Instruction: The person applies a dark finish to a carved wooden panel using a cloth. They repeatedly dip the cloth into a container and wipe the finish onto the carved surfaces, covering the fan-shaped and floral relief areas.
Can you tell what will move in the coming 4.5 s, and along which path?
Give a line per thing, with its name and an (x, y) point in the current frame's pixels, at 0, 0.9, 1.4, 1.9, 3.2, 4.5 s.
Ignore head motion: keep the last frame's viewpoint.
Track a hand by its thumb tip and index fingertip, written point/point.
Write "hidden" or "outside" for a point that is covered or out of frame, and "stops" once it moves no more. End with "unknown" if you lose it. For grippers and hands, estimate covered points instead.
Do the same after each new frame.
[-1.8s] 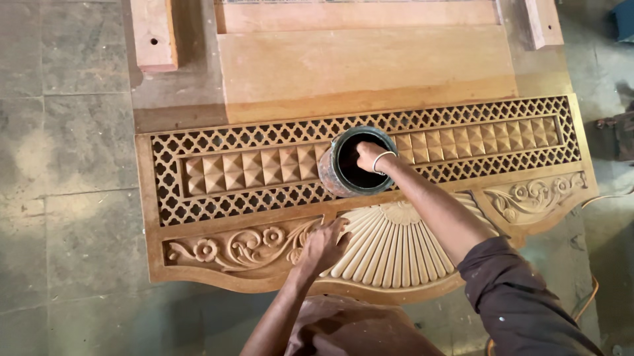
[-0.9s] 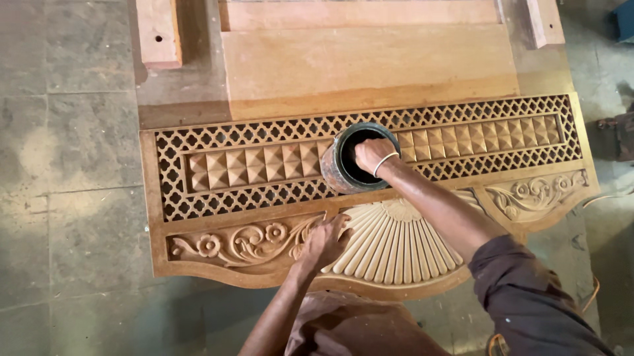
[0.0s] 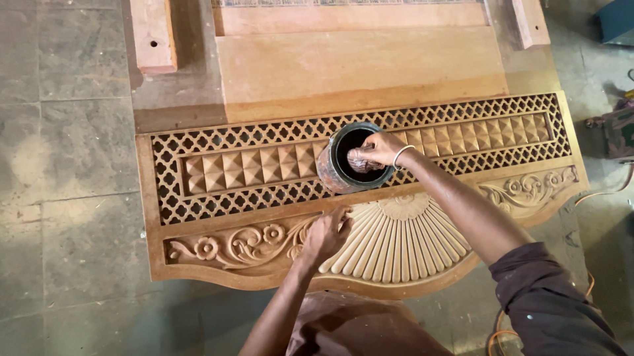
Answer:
dark checked cloth wad: (360, 159) (364, 157) (365, 154) (362, 150) (364, 157) (379, 155)
left hand: (350, 219)/(347, 211) (346, 191)/(350, 188) (332, 198)/(335, 193) (332, 195)/(334, 189) (331, 199)/(333, 195) (342, 207)/(344, 206)
right hand: (358, 155)/(365, 154) (361, 150)/(358, 151) (369, 165)/(361, 148) (358, 165)/(361, 143) (365, 151)/(348, 139) (385, 157)/(374, 142)

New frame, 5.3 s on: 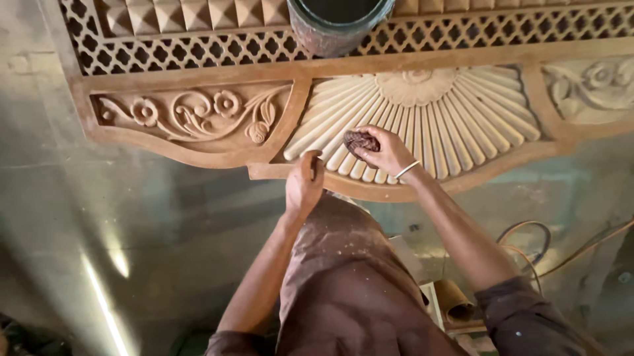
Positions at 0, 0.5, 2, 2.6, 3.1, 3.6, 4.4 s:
dark checked cloth wad: (361, 142) (348, 139) (357, 113) hidden hidden hidden (333, 112)
left hand: (320, 162)/(317, 153) (310, 127)/(312, 110) (323, 99)/(327, 82) (324, 92)/(324, 72) (322, 94)/(321, 79) (320, 96)/(321, 81) (320, 95)/(324, 74)
right hand: (357, 151)/(357, 130) (352, 153)/(344, 137) (358, 129)/(363, 115) (355, 128)/(360, 115) (352, 116)/(355, 104) (356, 111)/(362, 103) (335, 119)/(336, 107)

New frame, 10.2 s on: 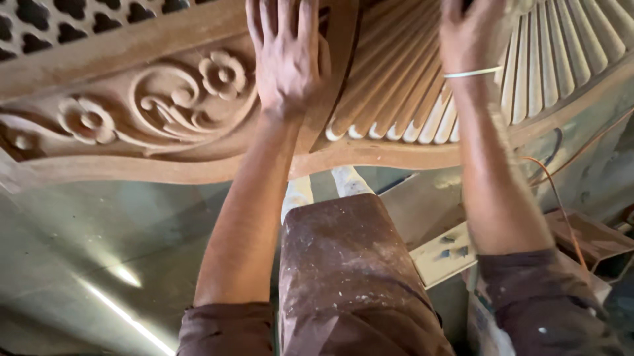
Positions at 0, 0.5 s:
left hand: (318, 37)/outside (269, 25)/outside

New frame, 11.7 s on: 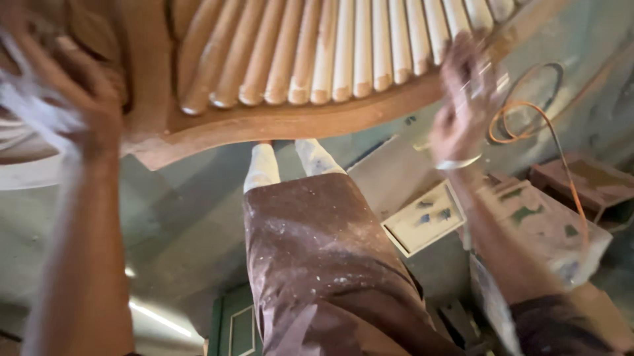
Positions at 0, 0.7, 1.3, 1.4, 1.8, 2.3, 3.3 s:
dark checked cloth wad: (459, 57) (366, 115) (313, 135) (308, 137) (274, 150) (498, 0) hidden
left hand: (61, 55)/(13, 21) (95, 39)/(43, 4) (95, 70)/(86, 48) (96, 66)/(87, 46) (119, 74)/(83, 27) (246, 128)/(215, 79) (252, 159)/(210, 136)
right hand: (450, 95)/(445, 56) (366, 142)/(349, 125) unknown

